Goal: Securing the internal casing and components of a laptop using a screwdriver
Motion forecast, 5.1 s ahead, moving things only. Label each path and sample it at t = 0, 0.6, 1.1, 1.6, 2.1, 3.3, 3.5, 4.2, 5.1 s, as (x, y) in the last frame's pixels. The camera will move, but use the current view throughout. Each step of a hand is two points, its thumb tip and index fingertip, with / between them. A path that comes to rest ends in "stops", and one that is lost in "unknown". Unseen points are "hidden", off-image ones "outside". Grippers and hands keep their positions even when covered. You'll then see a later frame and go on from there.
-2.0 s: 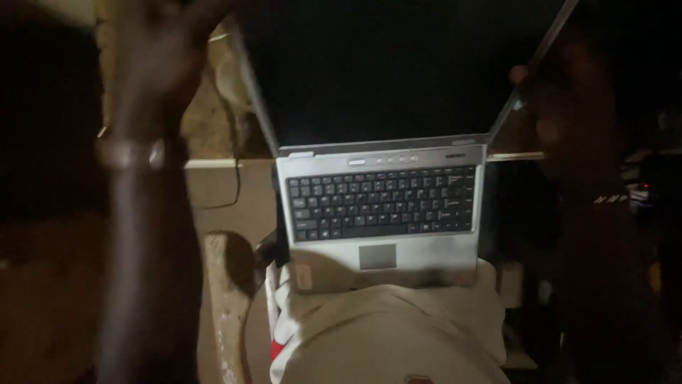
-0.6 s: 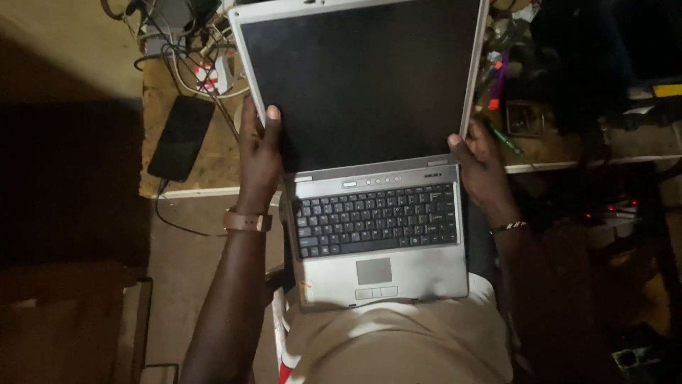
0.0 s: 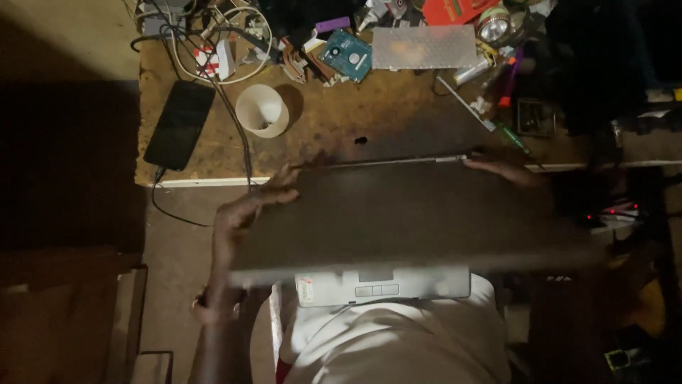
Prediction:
grey laptop: (389, 224) (382, 241) (382, 236) (387, 245) (440, 153) (394, 173) (395, 171) (390, 169) (393, 154)
left hand: (284, 212)/(300, 196) (307, 253)/(322, 228) (293, 241)/(306, 200) (306, 242)/(302, 235) (329, 181)/(318, 134) (297, 230)/(307, 211) (318, 223)/(303, 203) (385, 247)/(384, 196) (380, 229)/(383, 200)
right hand: (497, 189)/(489, 170) (446, 227)/(458, 219) (456, 220)/(470, 216) (468, 229)/(465, 216) (519, 154)/(556, 176) (488, 179)/(489, 165) (513, 161)/(512, 165) (474, 220)/(491, 199) (491, 202)/(518, 176)

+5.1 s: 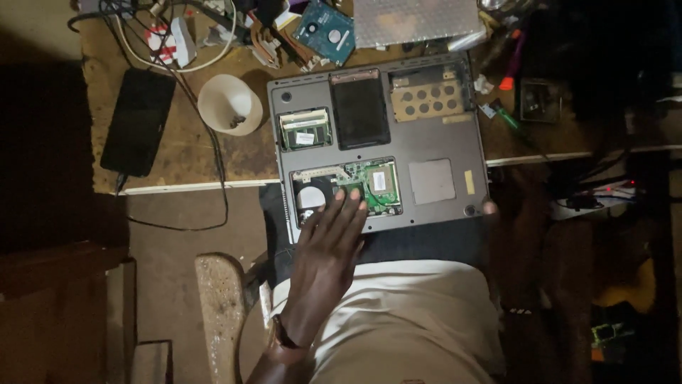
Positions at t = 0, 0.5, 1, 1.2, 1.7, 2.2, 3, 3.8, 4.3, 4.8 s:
white cup of screws: (230, 105) (230, 105) (230, 105) (230, 105) (232, 125) (232, 133) (238, 129) (245, 123) (239, 113) (239, 113)
green screwdriver: (508, 119) (508, 119) (508, 119) (508, 119) (454, 136) (368, 163) (245, 138) (313, 149) (368, 226) (364, 235)
left hand: (365, 238)/(367, 206) (274, 231)/(277, 214) (270, 230)/(264, 209) (257, 155)/(171, 128) (266, 135)/(203, 101) (251, 148)/(204, 112) (252, 148)/(199, 99) (254, 142)/(198, 99) (252, 142)/(161, 104) (273, 211)/(298, 236)
right hand: (486, 200)/(514, 171) (500, 201)/(478, 199) (508, 203)/(506, 185) (526, 148)/(533, 133) (537, 143)/(555, 138) (357, 179)/(368, 159) (231, 151)/(213, 131) (295, 156)/(300, 144) (379, 236)/(377, 219) (371, 240)/(368, 232)

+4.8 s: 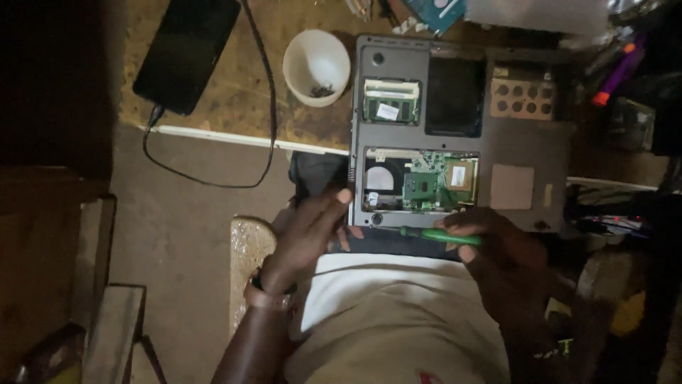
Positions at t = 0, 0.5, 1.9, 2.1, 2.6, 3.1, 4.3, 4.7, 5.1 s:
green screwdriver: (439, 236) (430, 219) (413, 219) (408, 225) (395, 235) (375, 236) (365, 231) stops
left hand: (345, 193)/(358, 222) (358, 226)/(355, 186) (354, 219)/(365, 195) (356, 220)/(357, 208) (354, 228)/(363, 206) (358, 228)/(362, 212) (355, 215)/(357, 213) stops
right hand: (464, 247)/(457, 237) (463, 231)/(458, 221) (446, 226)/(441, 219) (437, 238)/(432, 233) (408, 250)/(402, 231) (383, 251)/(368, 228) (364, 247)/(363, 225) (373, 249)/(361, 230) (369, 260)/(337, 245)

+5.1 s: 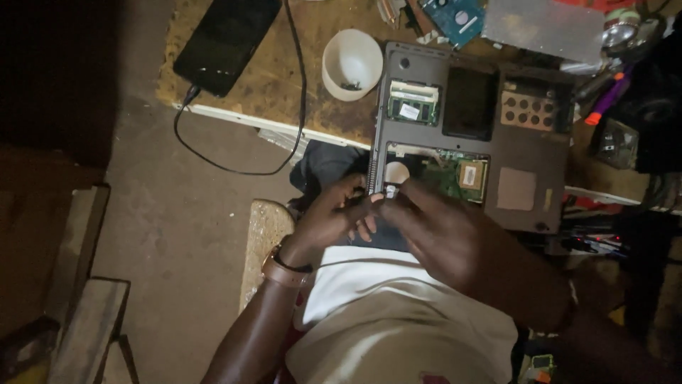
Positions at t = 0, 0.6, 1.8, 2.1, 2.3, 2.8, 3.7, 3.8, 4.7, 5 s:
green screwdriver: (398, 206) (393, 204) hidden hidden (393, 206) (397, 209) (405, 214) (406, 215) (518, 283) (523, 287)
left hand: (382, 199)/(382, 198) (383, 199)/(381, 199) (384, 198)/(380, 200) (384, 196)/(379, 199) (381, 193)/(376, 200) (383, 194)/(375, 200) (386, 199)/(381, 202) (386, 198)/(380, 201) (413, 102)/(417, 95) (417, 101)/(421, 97)
right hand: (404, 233)/(377, 215) (392, 230)/(382, 198) (393, 227)/(396, 209) (414, 232)/(391, 216) (403, 239)/(385, 223) (411, 233)/(386, 225) (406, 232)/(401, 226) (410, 238)/(401, 225) (532, 293)/(544, 291) (541, 301)/(552, 298)

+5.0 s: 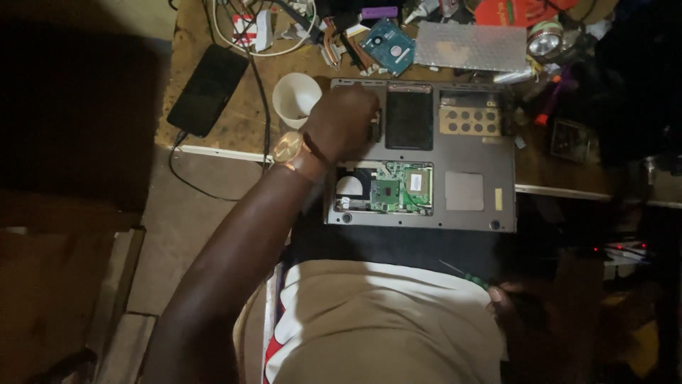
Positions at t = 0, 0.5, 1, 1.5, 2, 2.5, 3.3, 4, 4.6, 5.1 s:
white cup of screws: (297, 99) (297, 99) (297, 99) (297, 99) (296, 107) (301, 135) (308, 134) stops
green screwdriver: (476, 281) (487, 286) (479, 274) (474, 261) (446, 245) (407, 222) (310, 136) (317, 135) (362, 138) (408, 114)
left hand: (364, 121)/(367, 118) (365, 136)/(359, 123) (377, 170)/(365, 132) (337, 134)/(327, 114) (319, 122)/(259, 73) (310, 148)/(277, 104) (312, 155)/(284, 105) (314, 154)/(285, 104) (309, 146)/(288, 107) (318, 151)/(290, 103)
right hand: (495, 293)/(505, 288) (509, 298)/(519, 295) (501, 280)/(510, 276) (499, 271)/(509, 263) (492, 284)/(500, 270) (409, 234)/(407, 210) (315, 142)/(306, 126) (321, 140)/(315, 121) (360, 145)/(360, 133) (413, 124)/(416, 111)

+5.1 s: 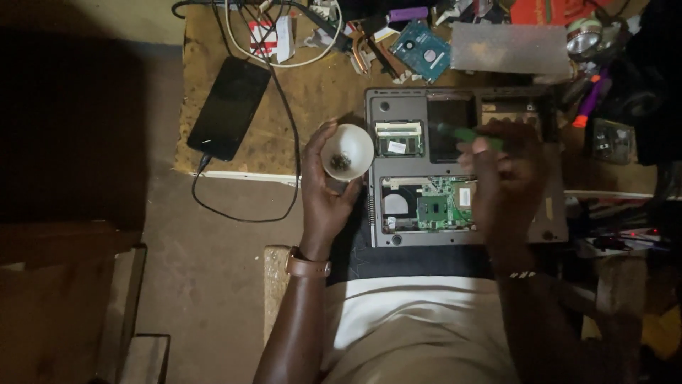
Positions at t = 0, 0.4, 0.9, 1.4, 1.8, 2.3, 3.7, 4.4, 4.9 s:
green screwdriver: (469, 135) (460, 161) (379, 169) (375, 168) (372, 170) (397, 160) (393, 175) (420, 175) (573, 234)
left hand: (361, 174)/(335, 128) (360, 173)/(336, 130) (358, 177)/(340, 135) (356, 177)/(338, 134) (358, 176)/(338, 133) (365, 168)/(332, 121) (348, 163)/(348, 160) (355, 163)/(350, 154) (353, 262)/(343, 253)
right hand: (475, 146)/(478, 133) (452, 163)/(454, 150) (383, 170)/(371, 154) (378, 169)/(365, 158) (378, 170)/(365, 156) (407, 164)/(392, 152) (400, 177)/(386, 164) (431, 181)/(421, 167) (607, 245)/(606, 222)

